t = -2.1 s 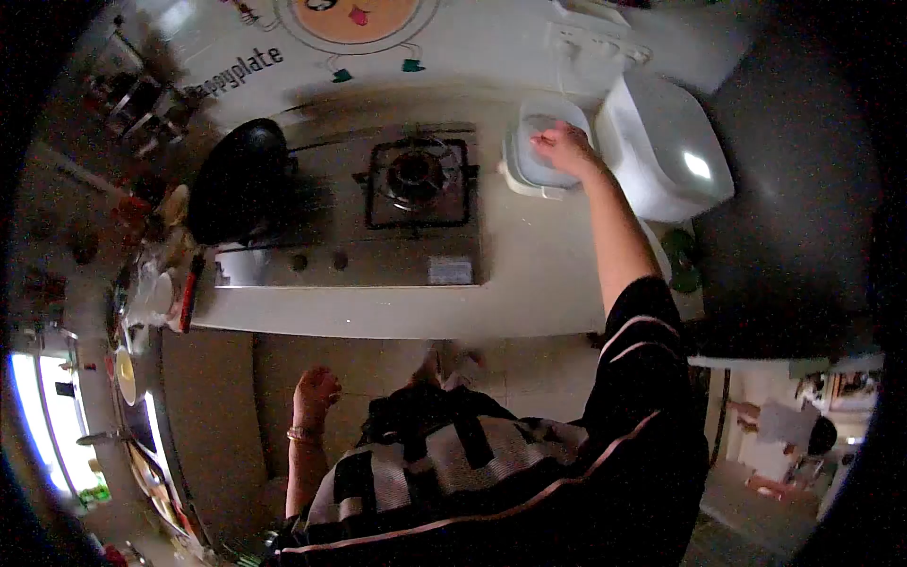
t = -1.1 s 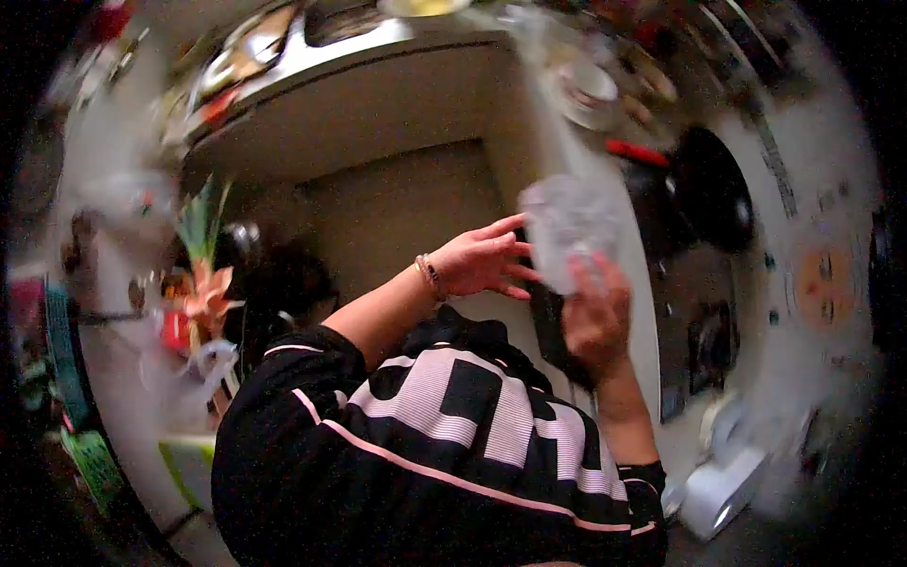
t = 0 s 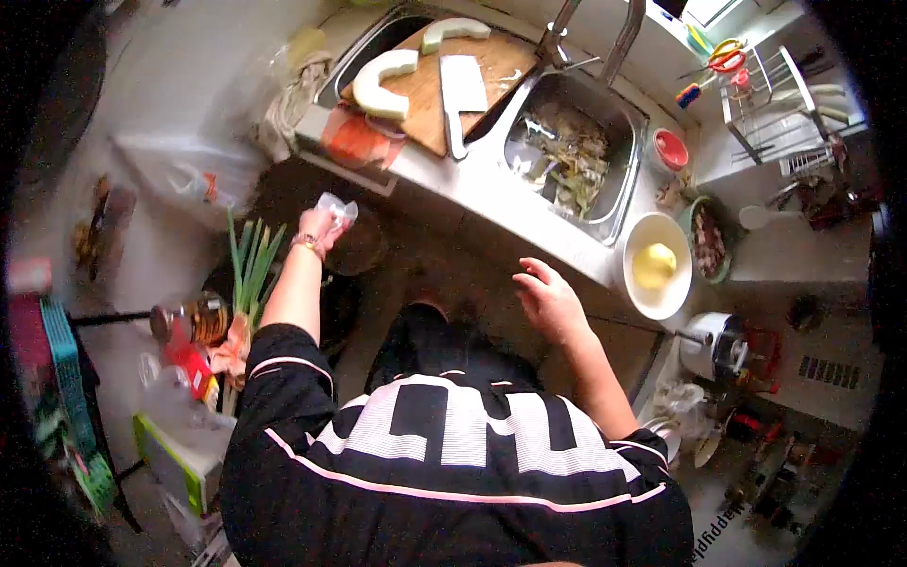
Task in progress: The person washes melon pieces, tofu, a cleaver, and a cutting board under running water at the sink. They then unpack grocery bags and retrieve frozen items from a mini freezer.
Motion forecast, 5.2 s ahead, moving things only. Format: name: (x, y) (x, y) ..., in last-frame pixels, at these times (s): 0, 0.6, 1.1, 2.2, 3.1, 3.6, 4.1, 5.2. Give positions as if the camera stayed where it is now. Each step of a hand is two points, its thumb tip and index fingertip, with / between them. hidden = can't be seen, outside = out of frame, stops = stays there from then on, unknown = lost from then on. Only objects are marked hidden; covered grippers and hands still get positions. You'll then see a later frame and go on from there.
large curved melon slice: (371, 85) (371, 85) (371, 85) (371, 85) (378, 80) (376, 90) (454, 93) (503, 90)
curved steel faucet: (626, 35) (626, 35) (626, 35) (626, 35) (640, 23) outside outside outside
dark flat peeler: hidden (538, 145) (540, 198) (584, 148) (651, 207) stops
left hand: (335, 210)/(337, 204) (326, 235)/(322, 239) (331, 185)/(318, 185) (527, 98)/(527, 100) (383, 74)/(366, 54) (381, 82)/(365, 68) (465, 71)/(464, 76) (511, 57)/(524, 72)
right hand: (526, 295)/(521, 276) (538, 188)/(542, 179) (536, 189)/(551, 195) (593, 161)/(595, 154) (624, 114)/(629, 104) (555, 51)/(546, 37) (563, 53)/(569, 48) (539, 119)/(540, 92)

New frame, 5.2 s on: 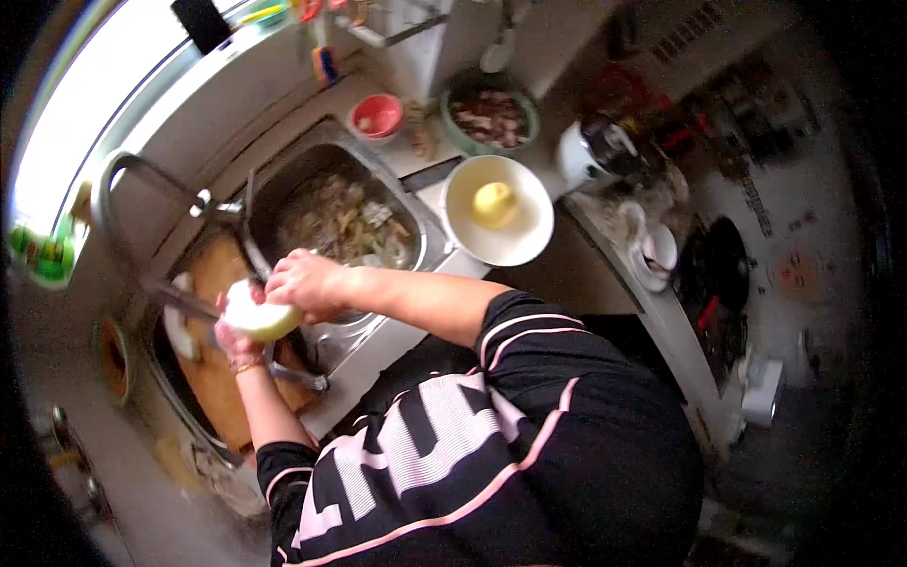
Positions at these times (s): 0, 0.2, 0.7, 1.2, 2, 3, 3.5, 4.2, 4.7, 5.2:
large curved melon slice: (258, 315) (260, 309) (237, 309) (210, 351) (263, 310) (238, 336) (245, 327) (436, 189) (457, 212) (480, 242)
small curved melon slice: (176, 320) (176, 320) (176, 320) (176, 320) (176, 320) (176, 320) (176, 320) (176, 320) (170, 308) (206, 300)
left hand: (222, 294)/(242, 284) (214, 289)/(233, 273) (218, 313)/(229, 295) (182, 359)/(193, 340) (252, 315)/(252, 296) (232, 351)/(245, 333) (222, 298)/(238, 292) (204, 293)/(195, 291) (182, 328)/(167, 335) (214, 308)/(223, 302)
right hand: (305, 317)/(275, 305) (303, 309)/(278, 298) (250, 317)/(245, 304) (221, 329)/(221, 315) (275, 270)/(277, 253) (219, 315)/(216, 305) (277, 323)/(244, 313) (445, 215)/(448, 170) (465, 239)/(476, 203) (304, 310)/(291, 283)

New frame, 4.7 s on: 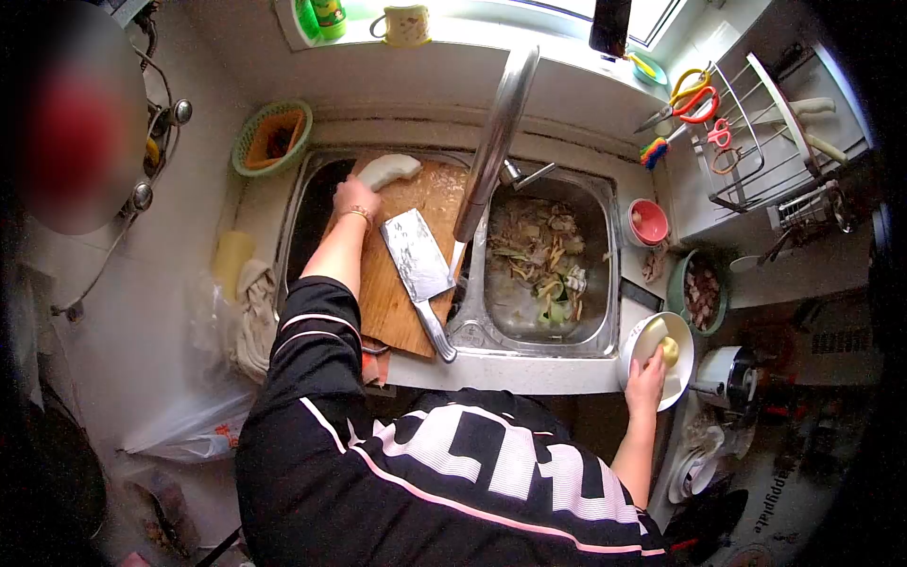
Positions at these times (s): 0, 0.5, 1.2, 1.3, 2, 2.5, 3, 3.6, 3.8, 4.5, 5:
large curved melon slice: (649, 342) (645, 375) stops
small curved melon slice: (380, 170) (436, 206) (450, 262) (460, 281) (468, 265) (426, 278) (445, 239) (498, 273) (443, 264) (441, 246) (443, 252)
left hand: (374, 194)/(352, 183) (437, 219)/(449, 224) (463, 260)/(469, 258) (453, 258)/(462, 251) (449, 255)/(462, 243) (391, 276)/(402, 267) (421, 236)/(464, 239) (404, 240)/(438, 227) (392, 234)/(430, 230) (435, 227)/(442, 231) (423, 220)/(451, 221)
right hand: (635, 362)/(660, 346) (539, 311)/(544, 283) (479, 285)/(471, 283) (489, 291)/(479, 289) (496, 246)/(494, 242) (438, 229)/(435, 234) (454, 270)/(461, 244) (416, 291)/(423, 240) (473, 289)/(485, 247) (465, 267)/(487, 239) (459, 296)/(477, 252)

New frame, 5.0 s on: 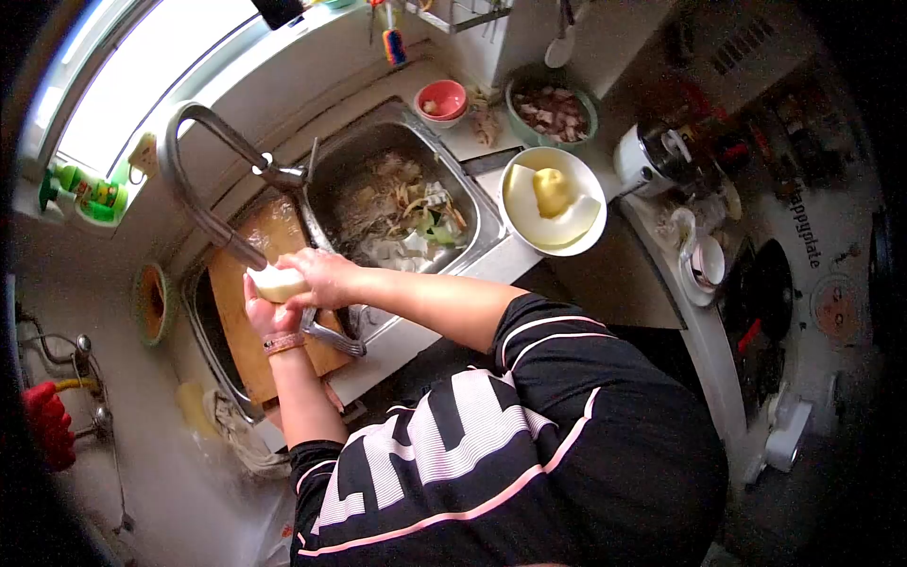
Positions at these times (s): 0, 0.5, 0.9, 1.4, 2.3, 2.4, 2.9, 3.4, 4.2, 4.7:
small curved melon slice: (279, 282) (308, 238) (330, 246) (527, 164) (521, 197) stops
steel cleaver: (322, 330) (322, 330) (322, 330) (322, 330) (322, 330) (322, 330) (289, 296) (354, 266) (387, 258) (304, 253)
wooden cutting board: (269, 305) (269, 305) (269, 305) (269, 305) (269, 305) (282, 304) (291, 304) (346, 279) stops
left hand: (243, 276)/(262, 258) (295, 228)/(319, 219) (285, 245)/(303, 234) (267, 245)/(274, 248) (239, 305)/(232, 311) (224, 336)/(222, 349) (239, 349)/(259, 365) (295, 332)/(308, 347) (293, 321)/(307, 323) (290, 320)/(301, 328)
right hand: (293, 309)/(286, 265) (337, 260)/(334, 230) (363, 268)/(348, 242) (537, 202)/(542, 168) (499, 202)/(490, 174) (424, 237)/(411, 212) (333, 326)/(348, 312) (411, 304)/(421, 277) (466, 274)/(453, 252) (356, 276)/(342, 258)

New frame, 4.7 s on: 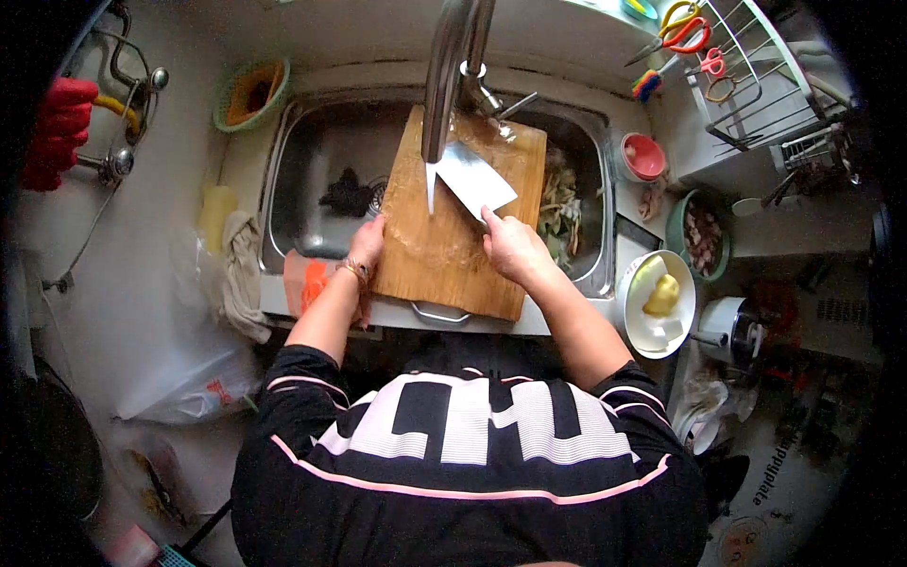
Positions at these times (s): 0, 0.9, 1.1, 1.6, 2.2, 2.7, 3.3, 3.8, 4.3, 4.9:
steel cleaver: (475, 181) (437, 209) (417, 193) (393, 192) (376, 184) stops
wooden cutting board: (458, 214) (413, 214) (393, 206) (374, 190) (372, 194) (366, 189) (363, 176) stops
curved steel faucet: (445, 64) (445, 64) (445, 64) (445, 64) (445, 64) (445, 64) (445, 64) (445, 64) (445, 64) (552, 60)
left hand: (382, 214)/(380, 226) (329, 220)/(333, 236) (312, 211)/(317, 233) (295, 201)/(301, 216) (296, 205)/(298, 221) (286, 193)/(287, 215) (300, 177)/(296, 182) (447, 147)/(475, 155) (433, 117)/(456, 136) (536, 142)/(551, 154)
right hand: (493, 235)/(490, 210) (474, 270)/(469, 246) (448, 253)/(444, 231) (421, 248)/(415, 227) (403, 237)/(396, 214) (412, 242)/(406, 213) (410, 212)/(415, 204) (434, 153)/(433, 157) (438, 175)/(436, 165) (544, 159)/(541, 158)

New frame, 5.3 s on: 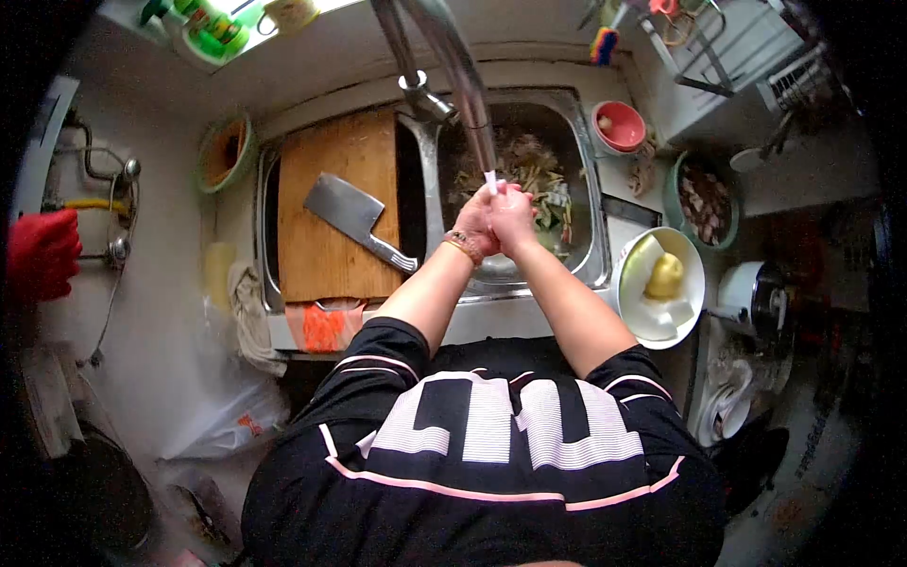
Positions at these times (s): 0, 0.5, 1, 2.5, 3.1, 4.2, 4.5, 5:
curved steel faucet: (456, 71) (456, 71) (456, 71) (414, 64) (461, 78) stops
clear plastic bag with white contents: (760, 365) (760, 365) (760, 365) (760, 365) (754, 371) (824, 385) (589, 304) (495, 265)
left hand: (494, 177)/(514, 188) (487, 188)/(501, 187) (509, 175)/(508, 191) (488, 74)/(492, 87) (529, 176)/(522, 179) (594, 230)/(601, 234) (556, 246)/(604, 263) (459, 242)/(493, 257)
right hand: (491, 188)/(488, 190) (495, 212)/(494, 210) (577, 190)/(575, 186) (746, 368)/(748, 355) (767, 372)/(763, 367) (794, 369)/(814, 359) (602, 323)/(598, 298) (576, 204)/(566, 191)

